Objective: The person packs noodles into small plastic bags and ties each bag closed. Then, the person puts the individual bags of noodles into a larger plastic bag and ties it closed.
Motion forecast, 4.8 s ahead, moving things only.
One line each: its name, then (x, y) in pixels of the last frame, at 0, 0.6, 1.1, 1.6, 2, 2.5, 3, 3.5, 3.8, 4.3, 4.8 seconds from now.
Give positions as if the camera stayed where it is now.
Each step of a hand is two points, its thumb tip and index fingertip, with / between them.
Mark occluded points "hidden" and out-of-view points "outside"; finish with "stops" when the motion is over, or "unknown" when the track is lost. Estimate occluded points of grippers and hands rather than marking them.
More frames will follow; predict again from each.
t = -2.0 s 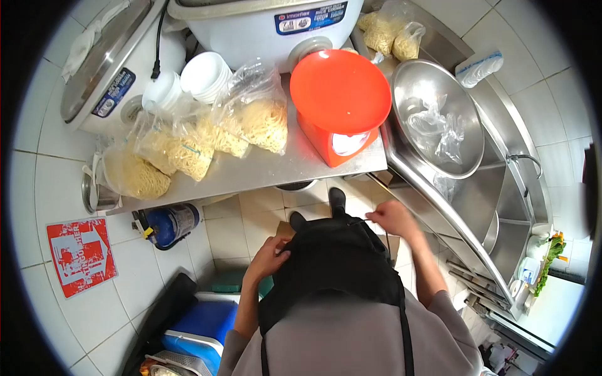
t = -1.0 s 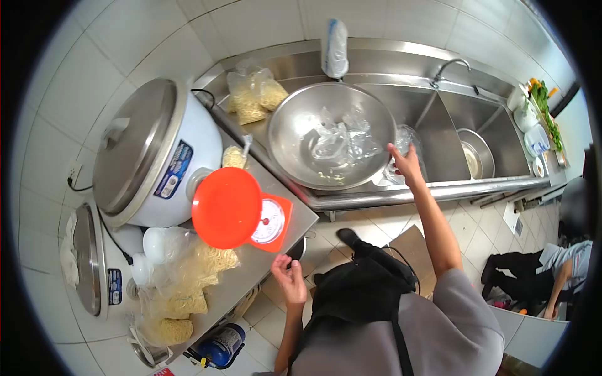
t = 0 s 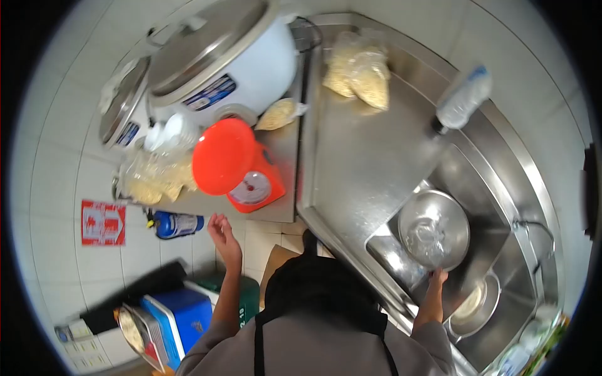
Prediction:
orange kitchen scale: (237, 167) (240, 165) (347, 150) (385, 151) (410, 124) (408, 107) stops
small bag of noodles: (371, 85) (371, 85) (371, 85) (371, 85) (371, 85) (365, 83) (340, 171) (354, 187) (352, 196) (348, 202) (349, 208)
left hand: (225, 222)/(218, 214) (221, 186)/(231, 177) (305, 169)/(313, 165) (354, 147)/(358, 138) (380, 106)/(370, 97) (352, 62)/(352, 61) (328, 132)/(331, 124) (350, 174)/(351, 163) (358, 191)/(361, 178) (347, 197)/(355, 184) (356, 200)/(358, 191)
right hand: (439, 262)/(439, 263) (277, 173)/(284, 165) (363, 176)/(360, 170) (397, 173)/(395, 170) (420, 141)/(423, 139) (432, 103)/(437, 95) (340, 133)/(343, 133) (336, 161)/(350, 158) (333, 186)/(348, 190) (336, 192)/(347, 189) (348, 205)/(351, 213)

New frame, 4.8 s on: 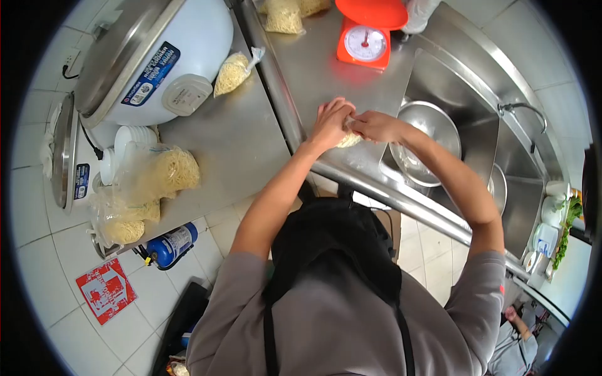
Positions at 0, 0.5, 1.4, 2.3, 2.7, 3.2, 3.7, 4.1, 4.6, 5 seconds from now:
small bag of noodles: (348, 137) (406, 80) (350, 125) (343, 131) (338, 117) (328, 121) (335, 115) (337, 114) (331, 109) (326, 115)
left hand: (354, 125)/(353, 115) (404, 132)/(418, 123) (339, 115)/(341, 114) (343, 115)/(341, 115) (329, 111)/(324, 98) (323, 115)/(318, 98) (332, 122)/(327, 100) (336, 123)/(326, 95) (332, 123)/(308, 89) (265, 99)/(245, 82)
right hand: (352, 130)/(357, 138) (418, 167)/(404, 174) (345, 133)/(344, 127) (347, 122)/(347, 122) (328, 99)/(332, 93) (244, 78)/(231, 63) unknown

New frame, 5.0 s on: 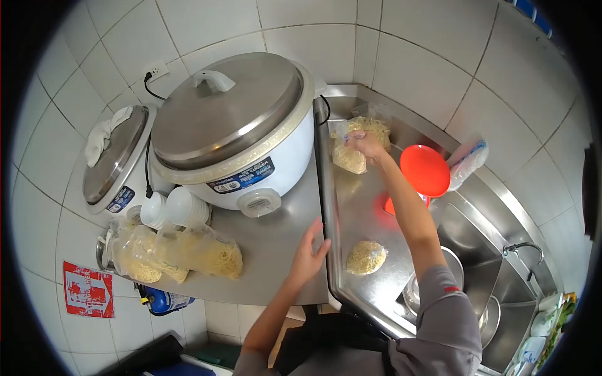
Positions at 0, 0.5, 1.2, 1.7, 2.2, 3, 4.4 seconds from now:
small bag of noodles: (349, 156) (322, 260) (315, 277) (315, 279) (312, 310) (305, 275) (350, 230)
left hand: (330, 242)/(317, 220) (312, 257)/(300, 240) (317, 262)/(314, 248) (319, 275)/(317, 265) (323, 294)/(324, 291) (299, 265)/(296, 264) (360, 238)/(369, 228)
right hand: (346, 142)/(345, 139) (306, 246)/(307, 237) (311, 280)/(313, 262) (330, 256)/(338, 270) (321, 287)/(320, 289) (306, 272)/(303, 266) (374, 108)/(383, 97)

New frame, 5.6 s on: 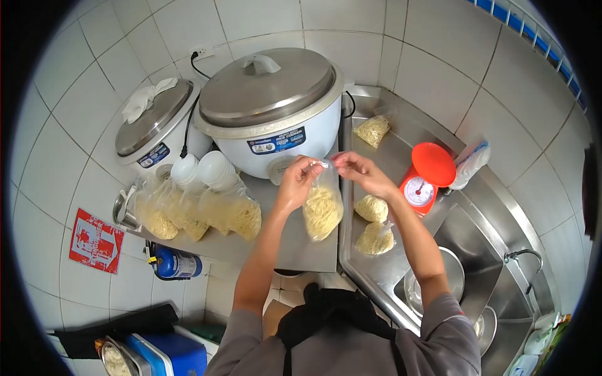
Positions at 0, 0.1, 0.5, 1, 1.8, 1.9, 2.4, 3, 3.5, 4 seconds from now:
small bag of noodles: (322, 209) (311, 226) (306, 221) (303, 228) (315, 240) (312, 239) (341, 274) (319, 245) stops
left hand: (322, 168)/(322, 170) (317, 182)/(318, 184) (280, 200)/(282, 202) (323, 223)/(317, 206) (321, 225)/(322, 218) (323, 224)/(322, 217) (322, 260)/(327, 254) (310, 227)/(312, 225) (317, 236)/(317, 236) (316, 234)/(317, 234)
right hand: (340, 170)/(337, 169) (326, 183)/(320, 181) (315, 214)/(317, 187) (280, 233)/(289, 226) (318, 230)/(327, 237) (331, 212)/(341, 223) (324, 251)/(319, 254) (320, 234)/(315, 229) (321, 238)/(321, 236) (324, 243)/(323, 235)

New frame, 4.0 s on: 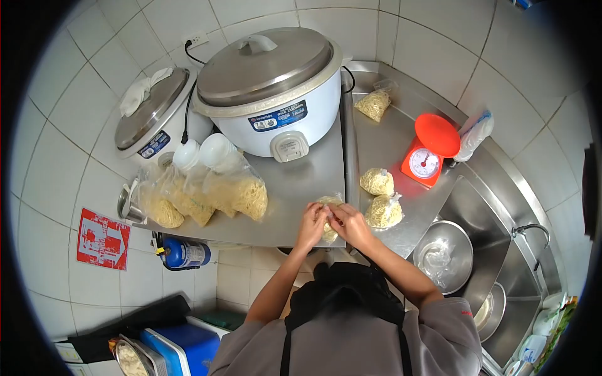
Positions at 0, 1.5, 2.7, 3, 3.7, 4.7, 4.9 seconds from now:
small bag of noodles: (329, 220) (373, 193) stops
small bag of noodles: (373, 103) (352, 107) (313, 207) (321, 215) (332, 221) (321, 225) (320, 210)
left hand: (324, 208)/(325, 209) (316, 158)/(315, 148) (336, 203)/(323, 190) (330, 203)/(330, 190) (335, 208)/(337, 202) (317, 214)/(318, 212) (309, 193)/(312, 189)
right hand: (332, 217)/(331, 208) (363, 98)/(360, 101) (301, 208)/(321, 204) (310, 205)/(325, 203) (342, 220)/(342, 220) (324, 211)/(320, 212) (322, 198)/(318, 195)

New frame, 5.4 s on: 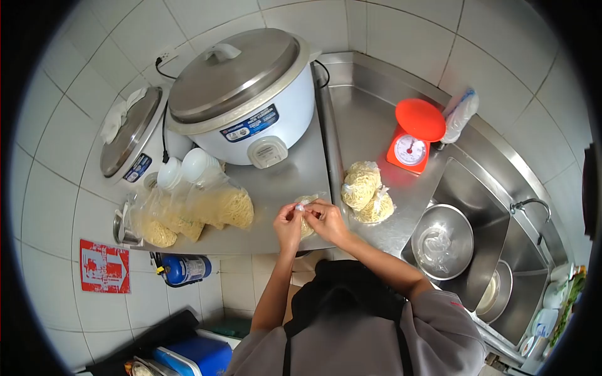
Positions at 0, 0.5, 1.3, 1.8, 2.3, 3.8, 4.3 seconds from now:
small bag of noodles: (307, 218) (312, 216) (403, 195) stops
small bag of noodles: (232, 207) (232, 207) (232, 207) (233, 208) (257, 231) (260, 205) (220, 267)
left hand: (298, 206)/(300, 205) (305, 206)/(306, 208) (398, 214)/(394, 195) (207, 206)/(196, 201) (251, 215)/(239, 201) (241, 215)/(237, 213) (193, 280)/(192, 278)
right hand: (307, 213)/(306, 208) (313, 217)/(313, 212) (414, 184)/(414, 187) (257, 201)/(249, 175) (214, 215)/(219, 209) (255, 199)/(263, 212) (190, 267)/(199, 265)

